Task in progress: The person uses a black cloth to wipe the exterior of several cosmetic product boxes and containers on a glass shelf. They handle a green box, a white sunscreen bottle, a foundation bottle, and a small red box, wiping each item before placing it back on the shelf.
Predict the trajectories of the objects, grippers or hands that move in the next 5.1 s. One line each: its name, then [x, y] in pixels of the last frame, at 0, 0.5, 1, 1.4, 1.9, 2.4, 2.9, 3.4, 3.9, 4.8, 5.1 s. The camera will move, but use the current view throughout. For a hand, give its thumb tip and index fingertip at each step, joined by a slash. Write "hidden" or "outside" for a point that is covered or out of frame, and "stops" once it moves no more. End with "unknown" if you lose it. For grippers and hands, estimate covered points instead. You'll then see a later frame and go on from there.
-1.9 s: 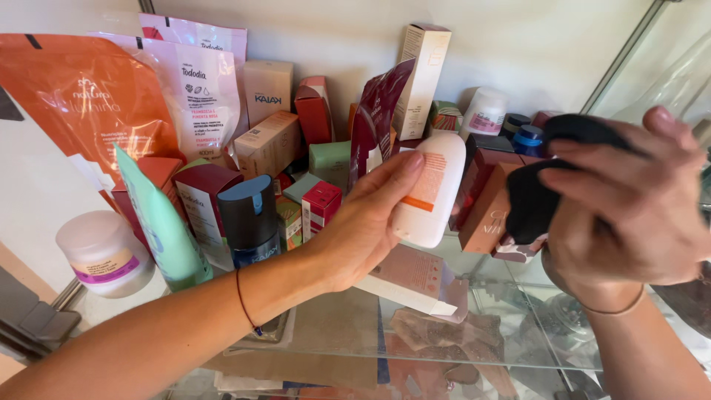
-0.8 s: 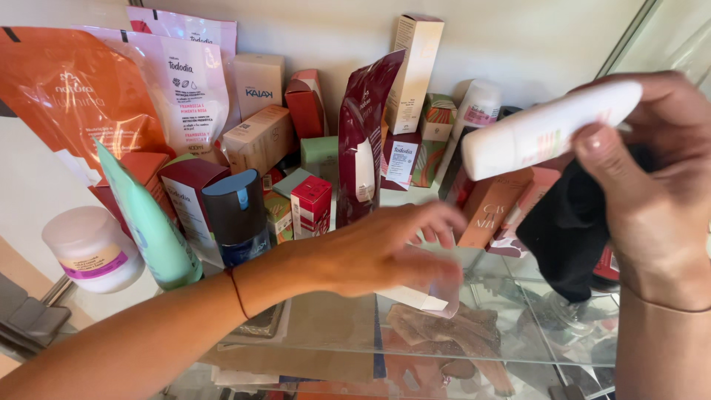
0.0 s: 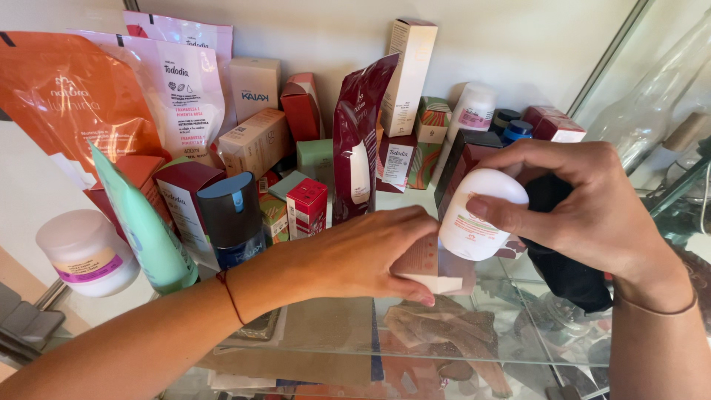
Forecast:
black cloth: [564, 253] [562, 255] [568, 261] [569, 277] [556, 271] [535, 266] [515, 279] [515, 282] [507, 283] [503, 279] [496, 244]
peach sunscreen box: [428, 267] [435, 246] [436, 252] [435, 248] [437, 255] [437, 259] [436, 262] [435, 263] [434, 267] [432, 255] [436, 240]
left hand: [431, 313]/[443, 243] [439, 299]/[446, 217] [448, 298]/[473, 212] [448, 286]/[473, 212] [450, 267]/[467, 232] [448, 268]/[469, 220] [445, 268]/[455, 203] [446, 268]/[455, 202] [447, 271]/[456, 211] [437, 291]/[449, 212] [438, 245]/[455, 206]
right hand: [475, 213]/[476, 183] [465, 228]/[457, 194] [511, 235]/[496, 190] [494, 236]/[466, 232] [482, 228]/[467, 226] [465, 233]/[446, 217] [444, 227]/[427, 230] [441, 225]/[424, 228] [436, 226]/[425, 226] [428, 211]/[426, 208] [474, 157]/[469, 150]

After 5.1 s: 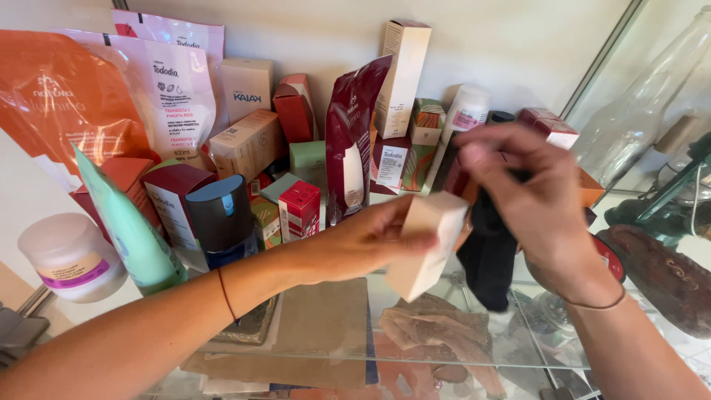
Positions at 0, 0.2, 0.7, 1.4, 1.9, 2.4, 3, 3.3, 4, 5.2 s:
black cloth: [489, 247] [512, 191] [380, 210] [469, 218] [350, 258] [455, 243] [479, 218] [469, 222] [484, 209] [449, 222]
peach sunscreen box: [427, 244] [413, 205] [393, 180] [395, 198] [391, 192] [398, 222] [411, 219] [411, 207] [405, 200] [401, 200]
left hand: [430, 249]/[448, 208] [398, 171]/[439, 174] [358, 140]/[421, 170] [381, 151]/[435, 192] [323, 141]/[426, 165] [400, 188]/[426, 203] [418, 204]/[413, 196] [387, 166]/[424, 197] [378, 158]/[415, 187] [381, 164]/[432, 184]
right hand: [467, 160]/[461, 153] [534, 146]/[551, 104] [387, 278]/[357, 266] [518, 167]/[493, 155] [367, 293]/[355, 280] [474, 169]/[457, 151] [538, 163]/[530, 148] [519, 199]/[508, 183] [509, 156]/[494, 152] [488, 170]/[450, 150]

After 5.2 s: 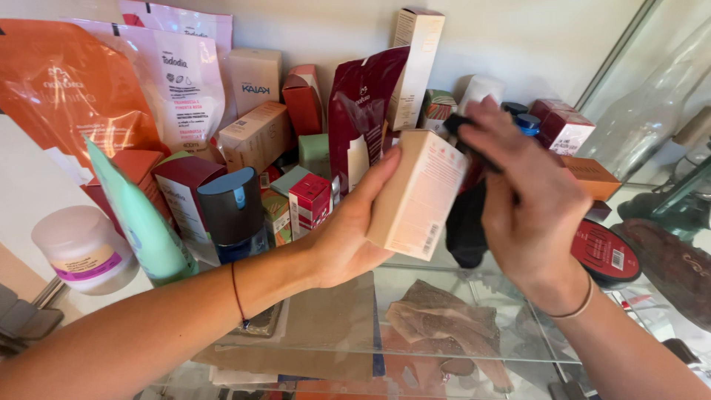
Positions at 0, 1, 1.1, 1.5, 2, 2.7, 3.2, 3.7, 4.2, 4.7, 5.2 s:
black cloth: [468, 217] [510, 224] [533, 230] [549, 297] [564, 279] [509, 208] [530, 212] [498, 197] [494, 155] [576, 203] [529, 273]
peach sunscreen box: [418, 194] [408, 184] [426, 194] [438, 203] [447, 195] [434, 176] [426, 169] [445, 135] stops
tall cream foundation box: [416, 69] [416, 69] [416, 69] [416, 69] [416, 69] [416, 69] [416, 69] [416, 69] [422, 71] [466, 86] [433, 212]
left hand: [398, 157]/[449, 178] [397, 157]/[449, 174] [416, 181]/[451, 179] [448, 242]/[441, 187] [449, 284]/[418, 186] [445, 310]/[409, 223] [450, 292]/[413, 207] [452, 286]/[421, 203] [451, 289]/[420, 202] [449, 235]/[440, 222] [439, 199]/[454, 158]
right hand: [509, 164]/[470, 142] [582, 200]/[551, 199] [597, 207]/[567, 179] [435, 249]/[435, 158] [452, 234]/[451, 162] [445, 193]/[461, 153] [427, 158]/[456, 132] [437, 98]/[438, 89] [428, 80]/[436, 21] [475, 123]/[489, 38] [445, 242]/[431, 175]

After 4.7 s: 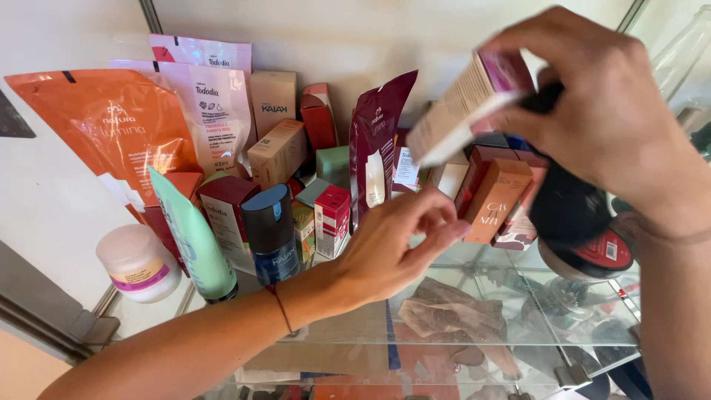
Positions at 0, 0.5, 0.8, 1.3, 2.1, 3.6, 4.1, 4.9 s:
black cloth: [569, 206] [532, 267] [521, 265] [515, 264] [558, 285] [546, 255] [550, 243] [504, 175]
tall cream foundation box: [469, 106] [446, 217] [429, 227] [434, 217] [437, 217] [444, 208] [439, 241] [406, 267]
beige foundation bottle: hidden hidden hidden hidden hidden [463, 189] [510, 185] [443, 196]
white and rose-gold dropper cap: hidden hidden hidden hidden hidden [494, 165] [559, 127] [463, 136]
left hand: [461, 237]/[451, 225] [453, 208]/[462, 169] [461, 218]/[438, 202] [464, 228]/[445, 214] [469, 256]/[439, 211] [467, 227]/[437, 204] [463, 275]/[424, 244] [439, 201]/[462, 205]
right hand: [478, 138]/[488, 68] [458, 243]/[444, 186] [452, 242]/[443, 197] [454, 236]/[453, 207] [487, 220]/[465, 220] [509, 164]/[489, 161] [576, 119]/[556, 121] [526, 146]/[546, 110]

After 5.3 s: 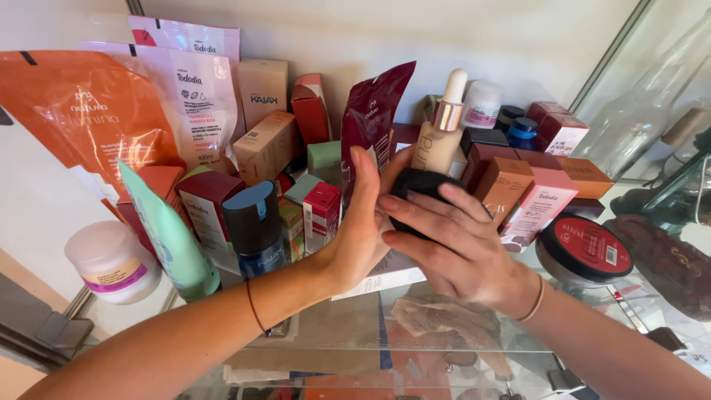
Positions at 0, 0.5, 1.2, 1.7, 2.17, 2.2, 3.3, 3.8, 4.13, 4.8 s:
black cloth: [420, 189] [432, 183] [422, 217] [433, 185] [447, 163] [453, 155] [467, 174] [475, 239] [489, 252] [532, 225]
beige foundation bottle: [433, 158] [445, 162] [428, 178] [443, 158] [417, 178] [413, 178] [427, 207] [437, 213] [443, 210] [431, 196]
white and rose-gold dropper cap: [451, 103] [469, 118] [460, 123] [469, 110] [459, 110] [456, 109] hidden [479, 200] [480, 207] [483, 182]
left hand: [353, 157]/[445, 148] [367, 175]/[465, 179] [373, 145]/[463, 180] [425, 169]/[469, 167] [405, 153]/[434, 170] [405, 152]/[437, 173] [433, 180]/[453, 227] [470, 253]/[438, 214] [458, 242]/[431, 199] [462, 228]/[430, 183]
right hand: [415, 247]/[390, 239] [404, 241]/[396, 235] [397, 275]/[389, 270] [426, 244]/[405, 237] [431, 218]/[415, 218] [434, 214]/[416, 215] [479, 189]/[456, 190] [500, 176]/[483, 166] [496, 160]/[468, 142] [534, 124]/[475, 125]

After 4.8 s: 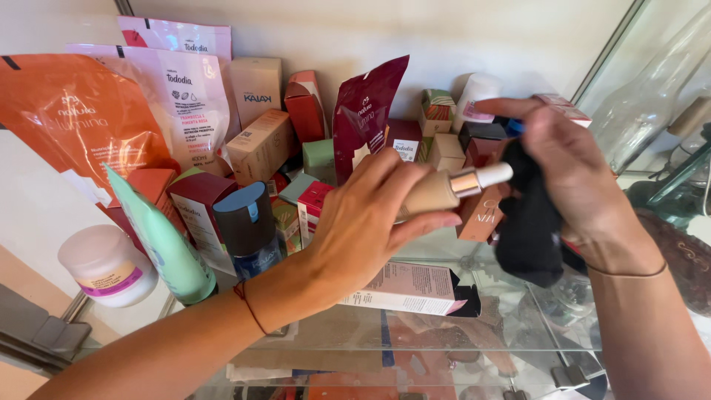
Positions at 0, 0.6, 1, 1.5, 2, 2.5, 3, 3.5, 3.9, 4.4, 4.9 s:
black cloth: [529, 222] [480, 249] [518, 259] [498, 252] [485, 241] [491, 239] [492, 239] [490, 237] [516, 218] [534, 208] [546, 203]
white and rose-gold dropper cap: [478, 179] [468, 168] [478, 176] [468, 164] [454, 158] [454, 158] [459, 161] [460, 162] [503, 128] [553, 105] [577, 97]
left hand: [457, 227]/[423, 180] [450, 216]/[419, 195] [452, 215]/[435, 233] [455, 222]/[436, 187] [440, 207]/[423, 186] [441, 209]/[428, 188] [446, 213]/[433, 194] [446, 214]/[434, 197] [445, 216]/[435, 199] [447, 220]/[436, 204] [446, 222]/[435, 202]
right hand: [529, 117]/[470, 120] [448, 182]/[448, 172] [466, 196]/[453, 172] [458, 187]/[447, 168] [446, 178]/[446, 182] [453, 179]/[449, 158] [470, 162]/[465, 149] [470, 164]/[466, 152] [520, 129]/[509, 114] [577, 107]/[558, 88] [600, 95]/[578, 81]

